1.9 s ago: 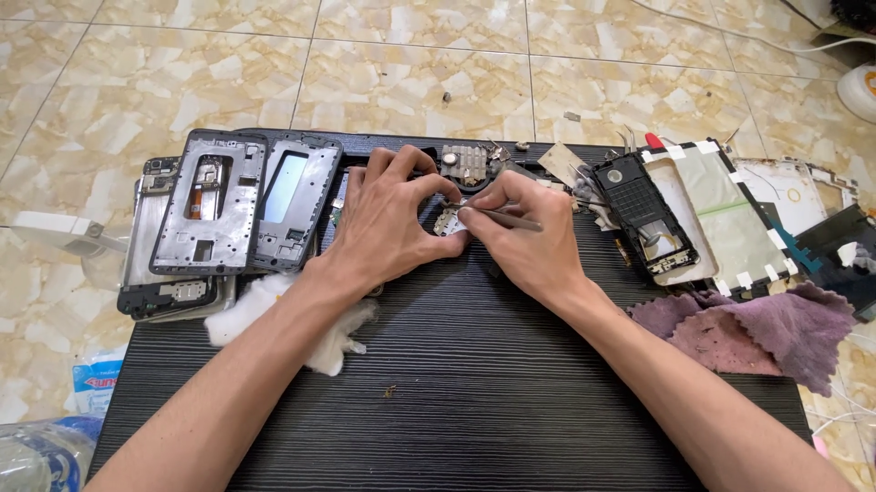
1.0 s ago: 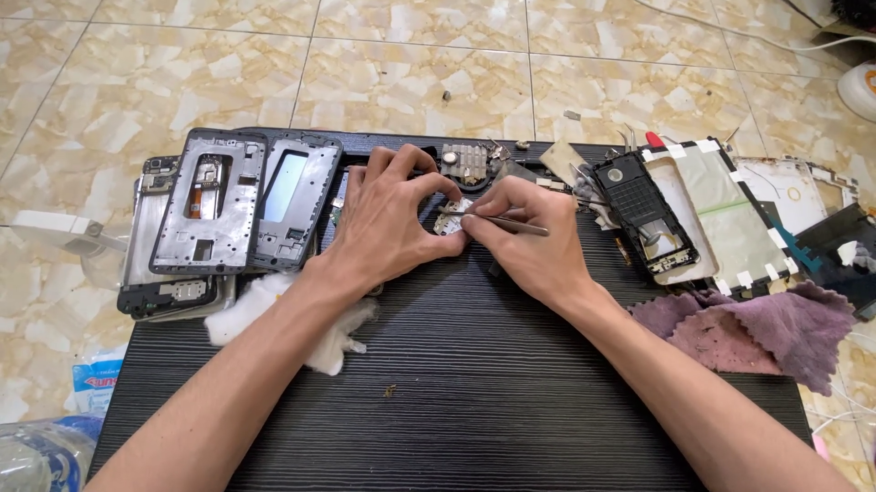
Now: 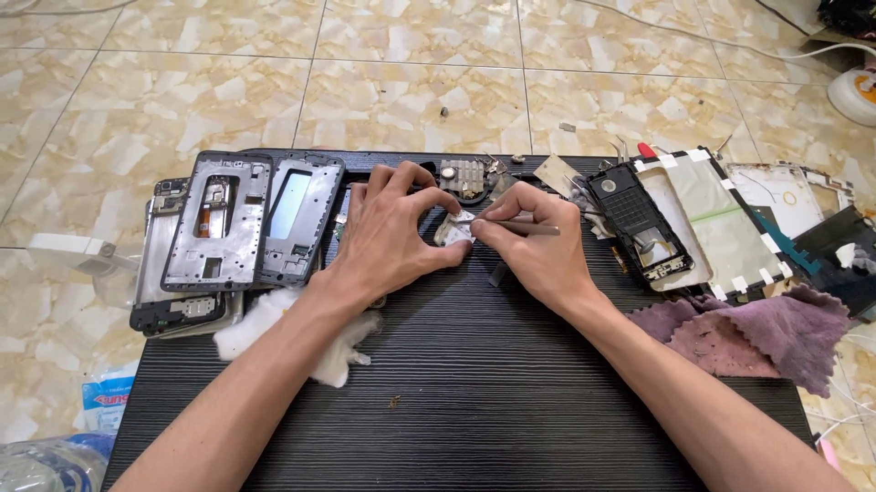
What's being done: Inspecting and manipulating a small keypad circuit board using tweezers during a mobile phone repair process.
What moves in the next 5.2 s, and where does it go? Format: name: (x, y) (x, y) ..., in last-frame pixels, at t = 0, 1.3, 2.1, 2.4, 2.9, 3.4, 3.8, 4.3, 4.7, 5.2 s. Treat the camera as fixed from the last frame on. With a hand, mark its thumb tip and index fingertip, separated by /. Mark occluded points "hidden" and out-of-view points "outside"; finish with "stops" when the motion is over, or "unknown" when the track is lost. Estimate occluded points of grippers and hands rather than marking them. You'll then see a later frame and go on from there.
metal tweezers: (509, 225) (519, 214) (525, 215) (526, 214) (531, 214) (528, 219) (529, 213) (531, 209) (543, 215) (539, 221)
right hand: (480, 224)/(490, 219) (483, 218)/(499, 210) (493, 216)/(505, 209) (495, 212)/(508, 206) (498, 213)/(509, 205) (493, 219)/(505, 211) (498, 211)/(509, 204) (503, 206)/(515, 200) (506, 211)/(522, 207) (503, 219)/(517, 215)

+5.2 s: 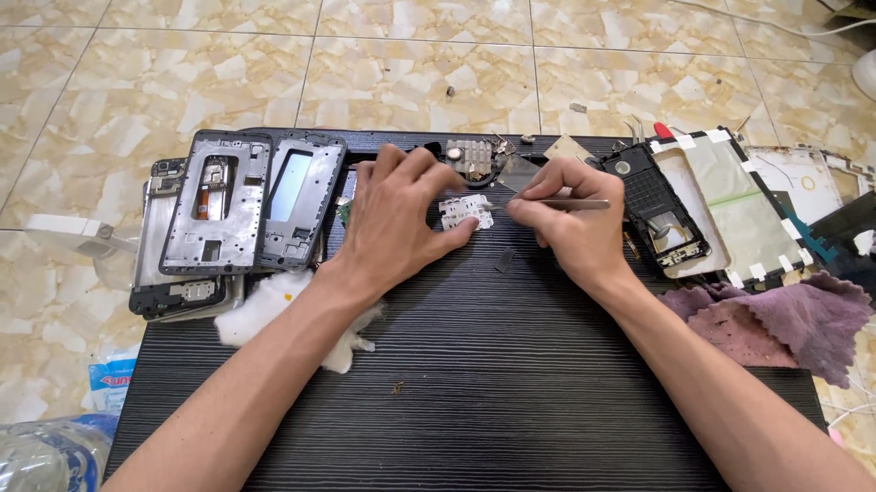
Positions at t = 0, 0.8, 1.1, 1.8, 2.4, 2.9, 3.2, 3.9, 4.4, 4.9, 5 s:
left hand: (472, 221)/(459, 195) (474, 220)/(468, 201) (475, 223)/(464, 211) (466, 223)/(461, 212) (468, 223)/(457, 216) (473, 223)/(456, 217) (475, 224)/(454, 218) stops
right hand: (512, 202)/(527, 197) (510, 202)/(523, 196) (513, 198)/(529, 193) (506, 203)/(523, 200) (511, 197)/(524, 191) (507, 198)/(519, 192) (524, 183)/(536, 182) (508, 193)/(522, 190) (507, 191)/(520, 187) (512, 190)/(526, 186) (499, 197)/(514, 193)

